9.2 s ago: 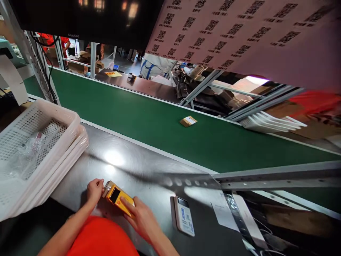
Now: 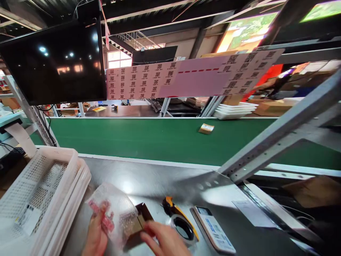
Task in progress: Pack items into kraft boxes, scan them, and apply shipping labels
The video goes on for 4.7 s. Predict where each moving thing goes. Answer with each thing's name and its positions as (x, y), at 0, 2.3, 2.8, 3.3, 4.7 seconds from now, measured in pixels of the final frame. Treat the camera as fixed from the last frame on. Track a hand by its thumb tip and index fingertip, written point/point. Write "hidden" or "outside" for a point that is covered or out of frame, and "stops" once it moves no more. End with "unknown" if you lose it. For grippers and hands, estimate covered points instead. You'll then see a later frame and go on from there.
small kraft cardboard box: hidden (129, 228) (141, 240) (137, 235) (139, 239)
yellow tape dispenser with tape roll: (180, 222) (180, 222) (180, 222) (180, 222) (177, 228)
clear bubble wrap pouch: (113, 212) (129, 230) (136, 247) (137, 233) hidden
left hand: (107, 205)/(108, 204) (124, 233)/(115, 213) (129, 237)/(122, 211) (126, 225)/(127, 227) (124, 239)/(134, 230)

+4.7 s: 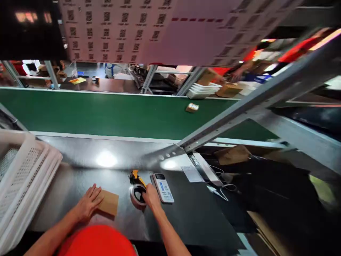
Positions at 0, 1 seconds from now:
yellow tape dispenser with tape roll: (138, 191) (106, 202)
right hand: (145, 193)/(144, 188) (119, 207)/(106, 199)

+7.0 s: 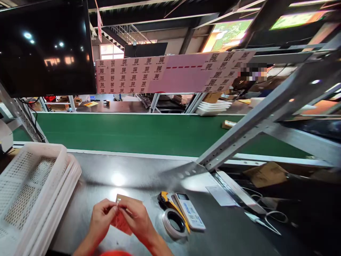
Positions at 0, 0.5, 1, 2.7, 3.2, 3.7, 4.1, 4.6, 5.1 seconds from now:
white shipping label: (121, 222) (120, 231) hidden (130, 213) (128, 215) (127, 216) (125, 212) (126, 207) (125, 206)
left hand: (119, 205)/(121, 209) (119, 211)/(120, 220) (123, 217)/(123, 224) (88, 229)/(87, 232) (84, 224)/(87, 231) (86, 226)/(86, 232) (84, 223)/(86, 231) (83, 224)/(86, 231) (82, 225)/(85, 232)
right hand: (119, 207)/(116, 210) (119, 214)/(116, 219) unknown

